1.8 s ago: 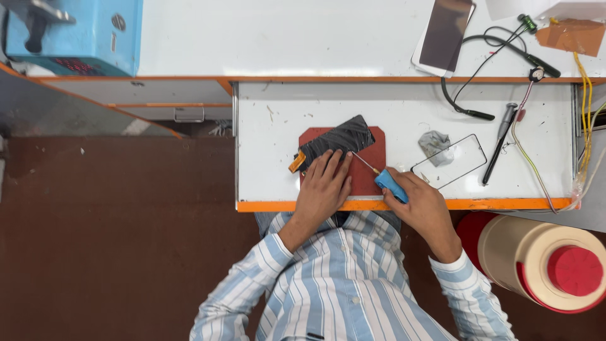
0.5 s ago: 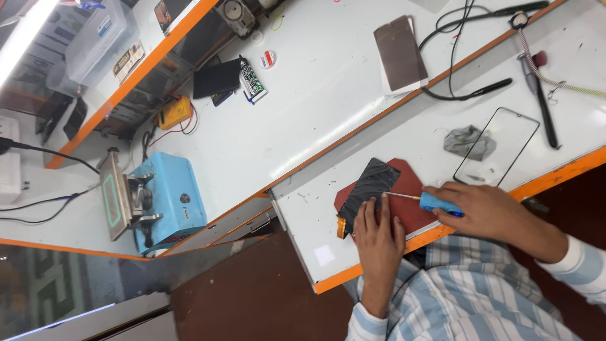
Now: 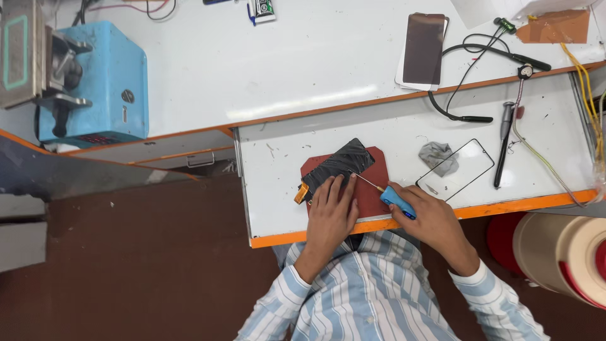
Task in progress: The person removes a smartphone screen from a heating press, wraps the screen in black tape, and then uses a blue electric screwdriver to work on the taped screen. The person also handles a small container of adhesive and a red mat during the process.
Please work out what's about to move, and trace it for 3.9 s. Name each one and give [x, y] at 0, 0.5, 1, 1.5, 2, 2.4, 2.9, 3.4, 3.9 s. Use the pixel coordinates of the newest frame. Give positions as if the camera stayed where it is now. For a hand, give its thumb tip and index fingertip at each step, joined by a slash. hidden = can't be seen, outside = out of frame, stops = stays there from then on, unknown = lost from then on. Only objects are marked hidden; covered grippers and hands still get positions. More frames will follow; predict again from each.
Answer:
blue electric screwdriver: [398, 202] [391, 223] [391, 224] [385, 248] [384, 254] [447, 223] [530, 221] [603, 239] [574, 242]
left hand: [354, 200]/[352, 175] [339, 197]/[341, 182] [352, 192]/[356, 185] [343, 203]/[343, 201] [333, 208]/[329, 205] [110, 216]/[138, 220] [411, 205]/[407, 173] [395, 203]/[405, 194] [327, 289]/[333, 284]
right hand: [392, 207]/[392, 184] [386, 224]/[377, 200] [389, 220]/[378, 201] [393, 238]/[373, 240] [392, 245]/[372, 246] [437, 219]/[437, 206] [514, 201]/[530, 198] [601, 217]/outside [567, 219]/[577, 215]

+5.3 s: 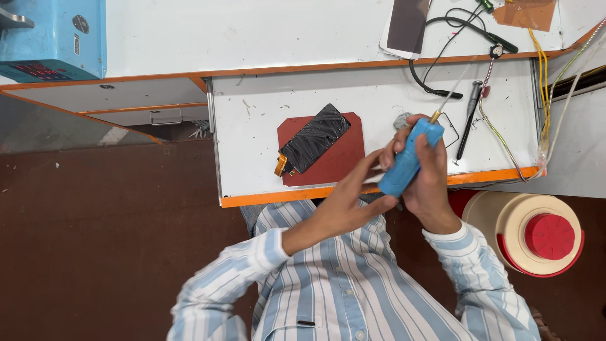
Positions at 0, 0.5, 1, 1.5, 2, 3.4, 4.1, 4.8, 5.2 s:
blue electric screwdriver: [411, 157] [395, 169] [378, 162] [305, 125] [299, 120] [363, 155] [362, 155] [384, 160] [377, 156]
black phone screen with orange flex cable: [314, 139] [314, 139] [314, 139] [314, 139] [314, 139] [314, 139] [314, 139] [314, 139] [305, 117]
left hand: [400, 200]/[388, 145] [394, 196]/[388, 169] [381, 191]/[378, 167] [312, 151]/[309, 133] [307, 147]/[308, 132] [354, 171]/[369, 164] [351, 170]/[369, 167] [321, 173]/[318, 158] [307, 148]/[299, 120]
right hand: [425, 134]/[407, 120] [388, 203]/[380, 181] [513, 219]/[504, 238] [459, 215]/[464, 211] [367, 151]/[373, 135] [363, 172]/[353, 132] [357, 169]/[352, 134] [373, 154]/[374, 153] [368, 157]/[372, 149]

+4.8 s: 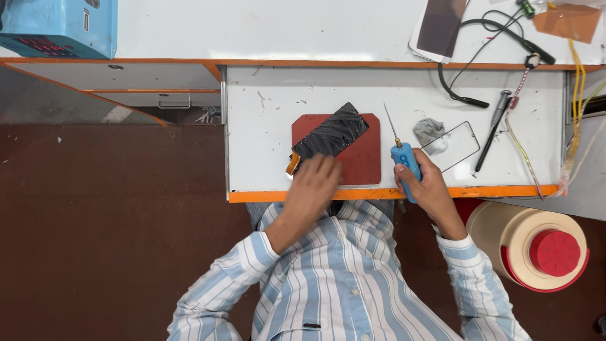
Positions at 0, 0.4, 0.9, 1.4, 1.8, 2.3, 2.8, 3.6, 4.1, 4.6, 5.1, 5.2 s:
blue electric screwdriver: [406, 170] [398, 164] [406, 165] [393, 170] [392, 164] [395, 159] [397, 160] [394, 164] [371, 111] [350, 85] [375, 81] [377, 77]
black phone screen with orange flex cable: [329, 136] [327, 109] [328, 107] [335, 119] [339, 125] [335, 10] outside [328, 15] [320, 12] outside outside outside
red mat: [339, 152] [339, 152] [339, 152] [337, 152] [337, 157] [327, 52] [324, 30] [325, 32] [326, 31] [327, 23] stops
left hand: [338, 179]/[336, 163] [326, 151]/[320, 122] [318, 148]/[320, 101] [325, 162]/[333, 105] [327, 163]/[337, 112] [323, 60]/outside [325, 35]/outside [323, 60]/outside [320, 66]/outside [328, 45]/outside [344, 40]/[350, 10] [347, 40]/[354, 6]
right hand: [396, 164]/[395, 161] [388, 165]/[392, 157] [399, 156]/[395, 154] [389, 158]/[383, 156] [391, 152]/[384, 149] [395, 146]/[388, 144] [395, 146]/[387, 145] [390, 149]/[382, 150] [371, 95]/[364, 97] [355, 63]/[335, 70] [378, 58]/[351, 66] [381, 54]/[354, 63]

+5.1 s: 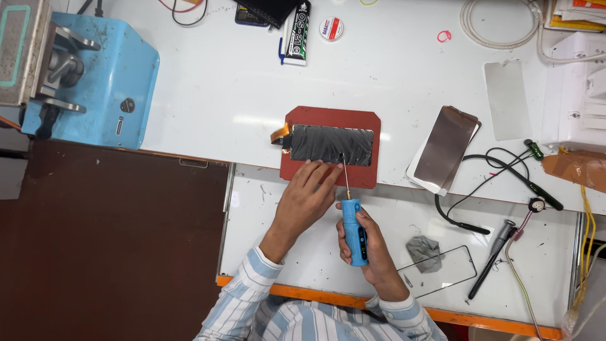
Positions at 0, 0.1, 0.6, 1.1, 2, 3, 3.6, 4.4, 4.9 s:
blue electric screwdriver: [355, 231] [358, 229] [352, 228] [335, 232] [335, 226] [340, 228] [341, 228] [336, 230] [333, 234]
left hand: [332, 186]/[338, 167] [335, 186]/[343, 164] [332, 186]/[339, 163] [324, 188]/[326, 163] [326, 183]/[332, 160] [331, 188]/[342, 167] [334, 186]/[343, 167] [333, 186]/[338, 168] [331, 187]/[334, 169]
right hand: [360, 212]/[337, 208] [363, 210]/[340, 207] [357, 208]/[337, 206] [339, 213]/[324, 209] [343, 207]/[331, 213] [347, 211]/[330, 203] [349, 212]/[331, 204] [344, 214]/[327, 207] [343, 217]/[324, 209]

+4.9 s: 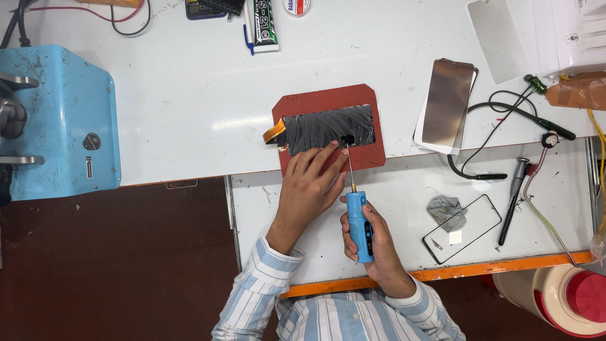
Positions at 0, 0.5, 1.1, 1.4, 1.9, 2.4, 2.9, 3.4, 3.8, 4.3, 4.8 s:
blue electric screwdriver: [360, 225] [364, 225] [366, 223] [369, 220] [372, 215] [374, 219] [381, 224] [379, 242] [371, 262] [385, 247] [385, 237]
left hand: [345, 176]/[345, 156] [344, 172]/[349, 153] [340, 173]/[351, 155] [339, 175]/[351, 155] [341, 176]/[348, 157] [343, 172]/[339, 153] [338, 171]/[339, 154] [355, 172]/[356, 166] [313, 167]/[307, 162] [230, 130]/[192, 100] [342, 154]/[326, 113]
right hand: [367, 206]/[341, 201] [372, 205]/[344, 202] [373, 202]/[346, 199] [375, 200]/[348, 197] [376, 192]/[351, 192] [377, 198]/[353, 197] [387, 204]/[360, 198] [384, 226]/[356, 213] [376, 251]/[349, 237] [389, 232]/[365, 219] [389, 221]/[365, 210]

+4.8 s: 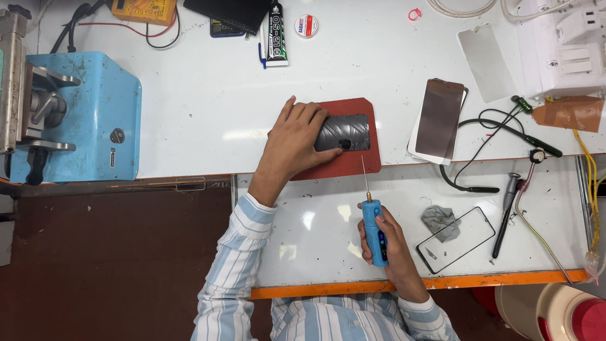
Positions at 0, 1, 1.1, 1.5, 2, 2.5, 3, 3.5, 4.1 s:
black phone screen with orange flex cable: [329, 133] [335, 144] stops
left hand: [338, 154]/[325, 116] [343, 168]/[354, 157] [341, 169]/[354, 157] [340, 167]/[359, 158] [345, 169]/[365, 160] [345, 168]/[364, 161] [343, 171]/[364, 162] [340, 173]/[361, 162] [338, 175]/[360, 164]
right hand: [378, 216]/[358, 208] [376, 207]/[364, 213] [376, 207]/[364, 213] [379, 205]/[365, 209] [383, 205]/[368, 209] [382, 206]/[368, 211] [384, 207]/[367, 208] [387, 208]/[365, 207] [391, 206]/[363, 209]

